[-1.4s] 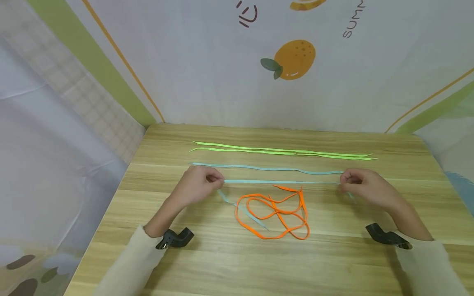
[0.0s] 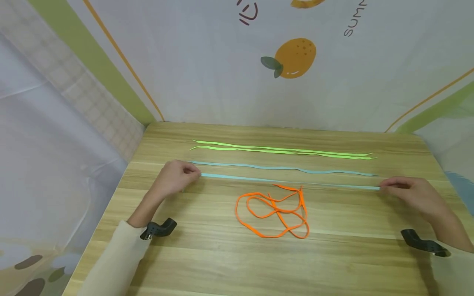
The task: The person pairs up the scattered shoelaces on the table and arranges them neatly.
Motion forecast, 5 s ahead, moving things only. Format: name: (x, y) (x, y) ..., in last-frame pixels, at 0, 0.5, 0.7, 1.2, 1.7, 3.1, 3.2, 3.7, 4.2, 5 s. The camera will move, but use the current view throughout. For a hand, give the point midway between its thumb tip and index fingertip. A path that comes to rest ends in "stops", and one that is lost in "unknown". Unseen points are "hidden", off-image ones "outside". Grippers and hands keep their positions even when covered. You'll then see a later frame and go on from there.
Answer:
light blue shoelace: (285, 183) (286, 179) (286, 177) (285, 173) stops
left hand: (196, 174) (191, 170) (191, 169) (190, 166) (190, 165) (193, 163) (198, 164) (226, 178) (250, 195) (260, 206)
right hand: (377, 186) (386, 183) (387, 181) (382, 177) (376, 176) (368, 175) (360, 176) (323, 183) (290, 202) (285, 214)

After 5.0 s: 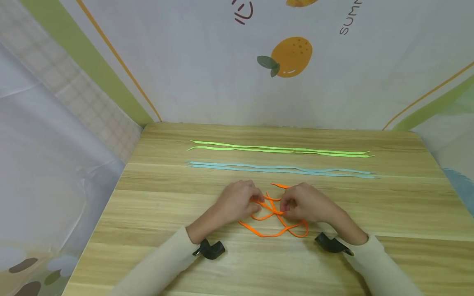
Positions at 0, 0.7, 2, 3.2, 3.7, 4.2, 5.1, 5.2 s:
orange shoelace: (276, 211) (279, 198) (274, 187) (287, 174) (287, 173) (287, 173) (284, 189) (284, 192)
left hand: (258, 206) (255, 203) (228, 192) (196, 169) (192, 167) (193, 168) (184, 184) (181, 187)
right hand: (283, 213) (297, 200) (355, 186) (368, 180) (374, 177) (376, 177) (375, 194) (376, 197)

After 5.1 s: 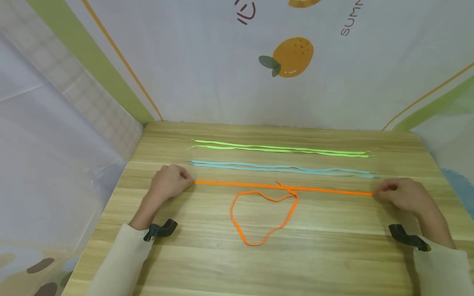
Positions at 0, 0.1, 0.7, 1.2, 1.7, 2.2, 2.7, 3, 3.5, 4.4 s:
orange shoelace: (284, 188) (284, 191) (285, 200) (285, 190) stops
left hand: (185, 183) (182, 186) (183, 194) (182, 185) (180, 186) (181, 187) (181, 185) (180, 183) (179, 182) (200, 180)
right hand: (374, 194) (375, 196) (379, 205) (380, 196) (382, 194) (385, 198) (383, 196) (381, 195) (382, 195) (356, 187)

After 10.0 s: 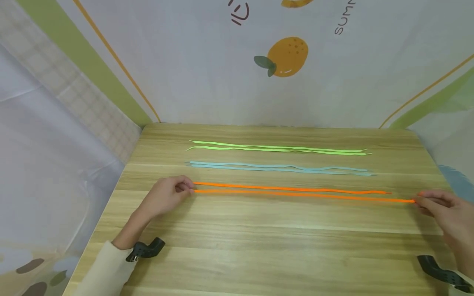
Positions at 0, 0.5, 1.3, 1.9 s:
orange shoelace: (298, 195) (293, 196) (287, 194) hidden
left hand: (190, 192) (183, 190) (178, 189) unknown
right hand: (413, 196) (407, 199) (393, 197) unknown

